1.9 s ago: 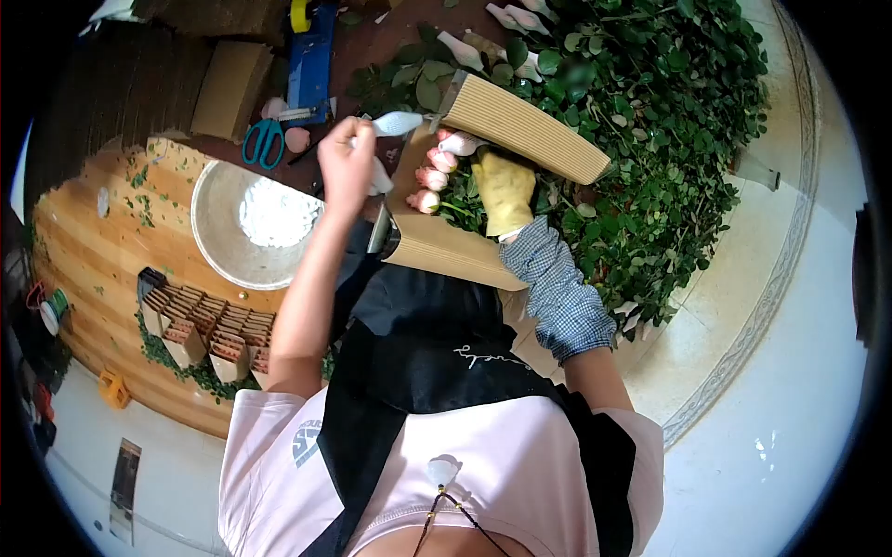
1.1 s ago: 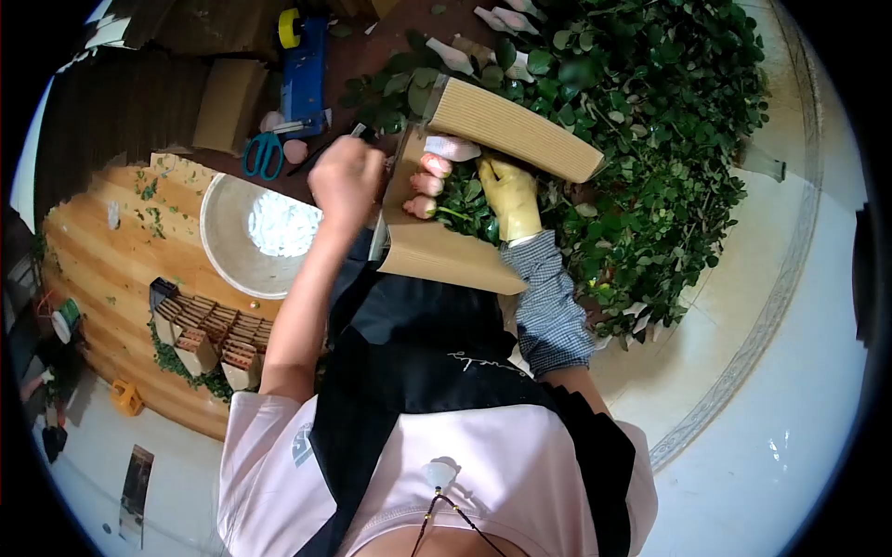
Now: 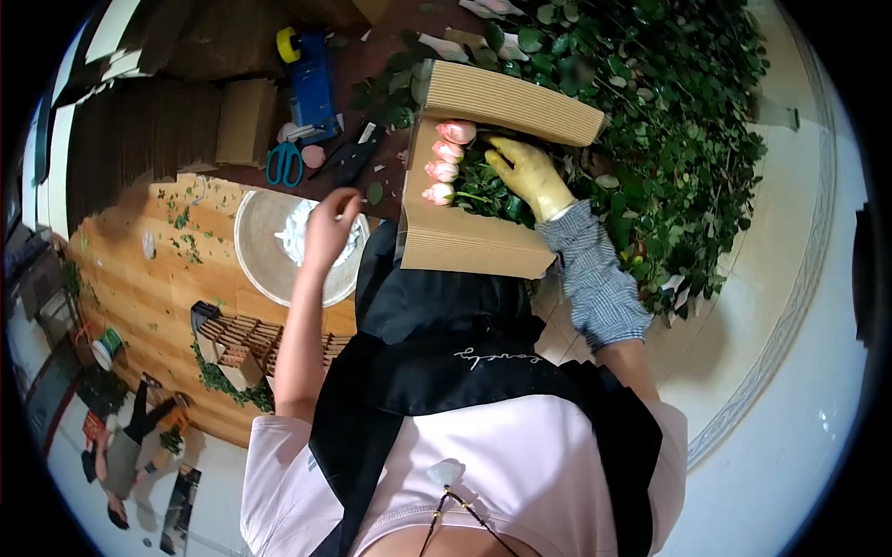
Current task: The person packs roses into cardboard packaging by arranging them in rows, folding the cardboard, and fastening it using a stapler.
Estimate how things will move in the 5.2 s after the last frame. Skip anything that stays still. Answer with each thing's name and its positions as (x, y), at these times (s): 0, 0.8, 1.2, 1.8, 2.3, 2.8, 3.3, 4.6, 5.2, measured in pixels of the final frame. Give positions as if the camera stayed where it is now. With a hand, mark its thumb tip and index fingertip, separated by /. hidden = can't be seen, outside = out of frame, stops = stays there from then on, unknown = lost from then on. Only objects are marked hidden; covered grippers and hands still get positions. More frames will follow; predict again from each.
large corrugated cardboard sheet: hidden hidden hidden hidden hidden hidden hidden (602, 34) (504, 90)
row of pink roses: (466, 170) (462, 168) (457, 171) (459, 170) (454, 174) (459, 167) (458, 162) (462, 191) hidden
left hand: (356, 199)/(354, 194) (439, 198)/(440, 175) (437, 199)/(442, 177) (448, 154)/(435, 131) (446, 159)/(435, 133) (452, 167)/(460, 179) (453, 175)/(458, 183) (424, 145)/(458, 175) (422, 175)/(408, 182)
right hand: (488, 154)/(487, 137) (471, 166)/(478, 163) (472, 158)/(478, 154) (481, 151)/(479, 132) (459, 149)/(464, 144) (464, 150)/(466, 150) (463, 169)/(464, 146) (534, 178)/(532, 175) (477, 202)/(461, 139)

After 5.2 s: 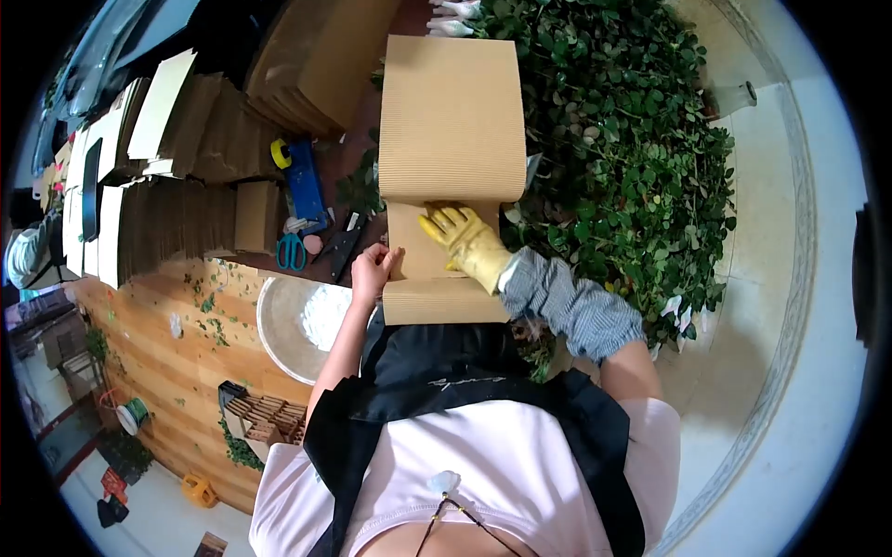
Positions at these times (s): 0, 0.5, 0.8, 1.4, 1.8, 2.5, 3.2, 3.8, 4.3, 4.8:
large corrugated cardboard sheet: (452, 167) (459, 177) (451, 185) (445, 189) (451, 177) stops
small cardboard piece: (255, 216) (255, 216) (255, 216) (256, 211) (244, 228) (416, 239) (427, 224) (429, 222) (421, 225) (417, 224)
bunch of leafy roses: hidden hidden hidden hidden hidden hidden hidden (513, 122) (614, 100) (500, 212)
left hand: (401, 252)/(391, 259) (455, 209)/(457, 185) (441, 201)/(442, 184) (267, 230)/(248, 202) (229, 246)/(227, 241) (408, 244)/(395, 242) (438, 260)/(427, 240) (437, 258)/(431, 246) (437, 263)/(429, 244) (427, 260)/(423, 229)
right hand: (448, 268)/(425, 216) (423, 234)/(417, 207) (433, 242)/(434, 216) (444, 242)/(422, 217) (445, 250)/(423, 214) (436, 255)/(425, 219) (531, 239)/(545, 216) (535, 132)/(532, 127) (655, 136)/(650, 129) (569, 222)/(565, 209)

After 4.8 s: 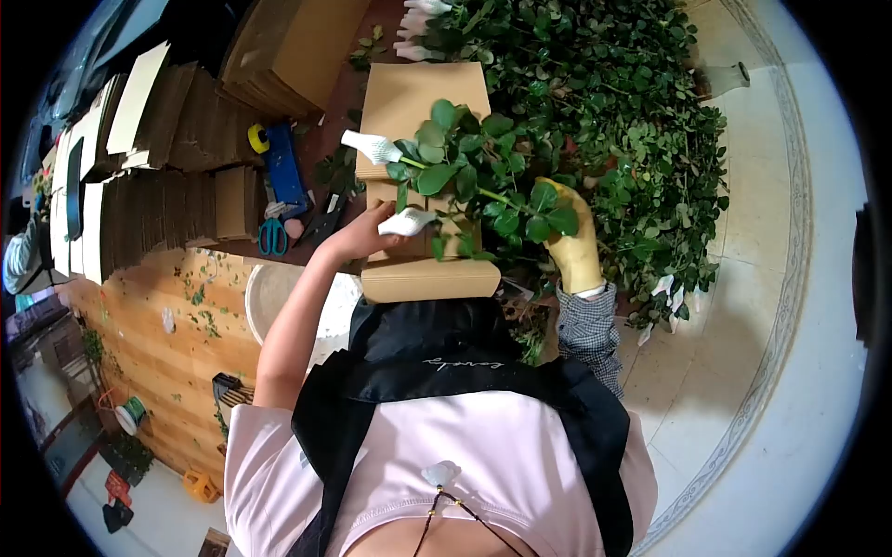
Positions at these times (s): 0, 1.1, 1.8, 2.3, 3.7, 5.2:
bunch of leafy roses: (481, 188) (480, 210) (474, 233) (468, 235) stops
left hand: (407, 239)/(403, 208) (405, 251)/(413, 232) (399, 253)/(403, 239) (403, 251)/(407, 218) (404, 243)/(409, 223) (408, 239)/(411, 198)
right hand: (552, 196)/(548, 183) (544, 186)/(549, 167) (529, 244)/(511, 237) (508, 251)/(507, 241) (528, 227)/(527, 223) (618, 69)/(628, 56)

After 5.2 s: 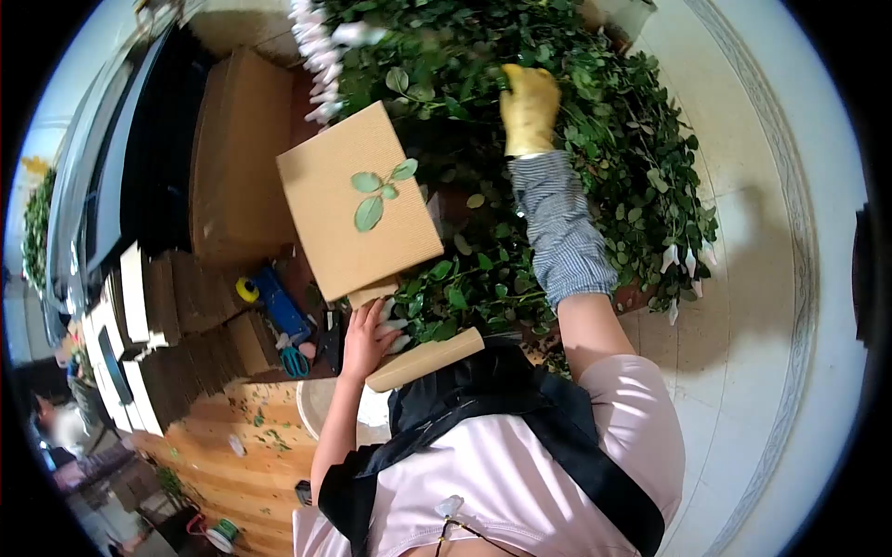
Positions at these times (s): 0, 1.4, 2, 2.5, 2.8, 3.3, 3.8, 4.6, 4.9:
leafy pink rose: (453, 53) (455, 278) (449, 279) (449, 279) (449, 279) hidden hidden hidden hidden
leafy pink rose: hidden hidden (434, 157) (463, 122) (549, 92) (428, 267) (435, 269) (424, 277) (435, 276)
white mesh bud sleeve: hidden hidden hidden (394, 128) (504, 40) (380, 282) (392, 278) (379, 285) (384, 286)
right hand: (507, 88)/(508, 69) (508, 274)/(495, 263) (487, 207)/(483, 184) (496, 126)/(497, 118) (580, 132)/(581, 121) (473, 256)/(474, 251) (479, 260)/(477, 256) (469, 275)/(465, 269) (473, 269)/(471, 261)

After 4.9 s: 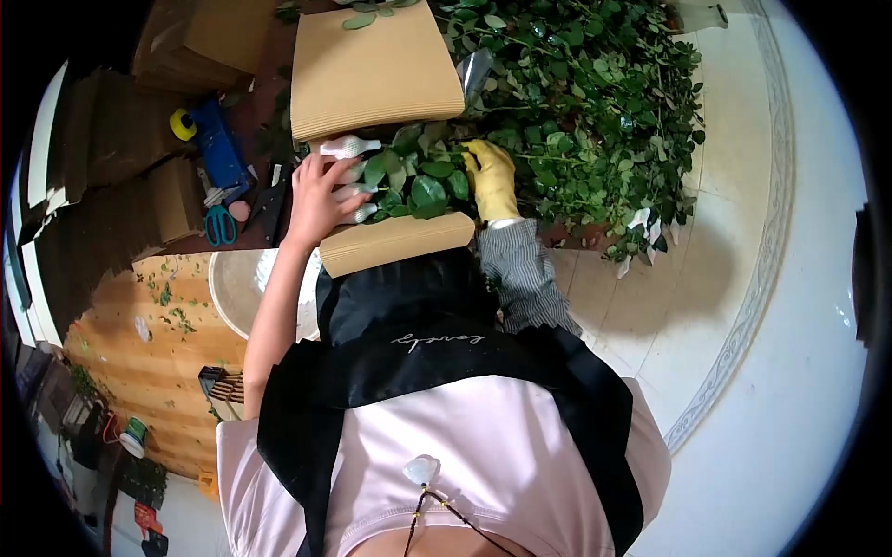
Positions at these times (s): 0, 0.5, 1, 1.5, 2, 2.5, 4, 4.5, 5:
bunch of leafy roses: (421, 188) (421, 188) (392, 185) (389, 189) (386, 191) (389, 188) (387, 187) (373, 193) (373, 196)
leafy pink rose: (425, 146) (377, 137) stops
white mesh bud sleeve: (360, 213) (360, 213) (340, 210) hidden hidden hidden hidden hidden hidden
white mesh bud sleeve: (354, 191) (354, 191) (354, 191) (349, 188) (282, 188) hidden hidden hidden hidden
white mesh bud sleeve: (353, 171) (353, 171) (353, 171) (353, 171) (353, 171) (289, 171) (253, 287) hidden hidden
white mesh bud sleeve: (348, 146) (344, 143) (344, 143) (344, 143) (344, 143) (344, 143) (255, 271) hidden hidden
left hand: (362, 196)/(354, 159) (313, 204)/(308, 208) (321, 206)/(319, 208) (315, 185)/(306, 193) (294, 181)/(290, 192) (267, 190)/(269, 193) (248, 272)/(237, 273) (326, 200)/(326, 198) (353, 216)/(348, 196)
right hand: (469, 152)/(470, 143) (401, 191)/(393, 153) (381, 212)/(383, 199) (374, 193)/(385, 180) (365, 177)/(376, 164) (385, 165)/(396, 158) (381, 150)/(393, 143) (366, 203)/(375, 187) (365, 180)/(374, 172)

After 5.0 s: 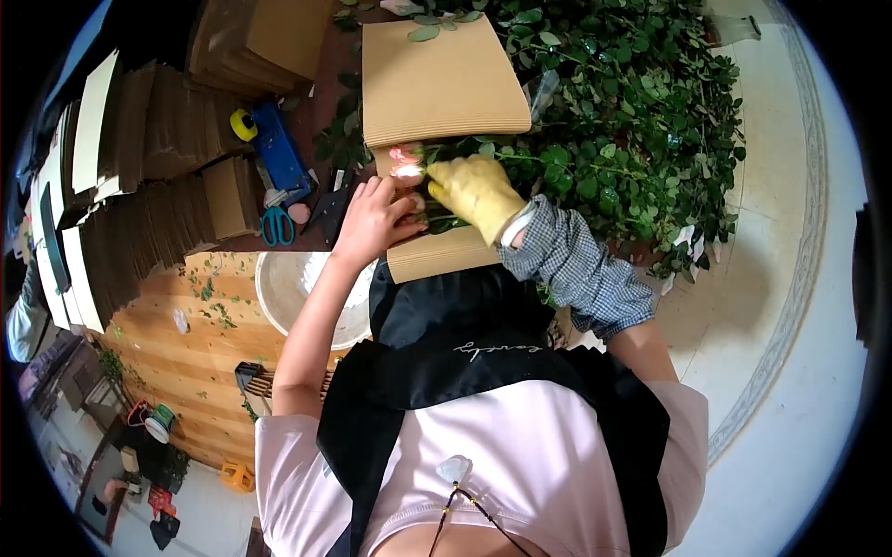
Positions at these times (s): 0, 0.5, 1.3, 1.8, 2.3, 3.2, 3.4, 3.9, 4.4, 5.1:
large corrugated cardboard sheet: (445, 97) (445, 97) (445, 97) (445, 97) (445, 97) (452, 243) (452, 237) (453, 250) (453, 250) (455, 232)
small cardboard piece: (230, 198) (230, 198) (230, 198) (230, 198) (230, 198) (230, 198) (228, 186) (253, 210) (407, 183) (401, 176)
bunch of leafy roses: (439, 206) (442, 206) (442, 205) (438, 212) (457, 194) hidden hidden hidden hidden hidden
leafy pink rose: (449, 149) (449, 149) (426, 151) (414, 154) (441, 156) hidden hidden hidden hidden hidden
left hand: (419, 225)/(415, 205) (414, 218)/(410, 199) (415, 173)/(398, 162) (387, 173)/(384, 166) (422, 203)/(415, 196) (317, 234)/(305, 220) (242, 206)/(217, 195) (249, 228)/(248, 225) (410, 196)/(390, 202) (444, 215)/(430, 216)
right hand: (431, 190)/(439, 182) (436, 182)/(444, 165) (432, 164)/(420, 146) (422, 189)/(417, 159) (476, 127)/(474, 87) (440, 208)/(415, 168) (440, 209)/(418, 167) (439, 210)/(417, 168) (440, 207)/(426, 162) (429, 212)/(423, 160)

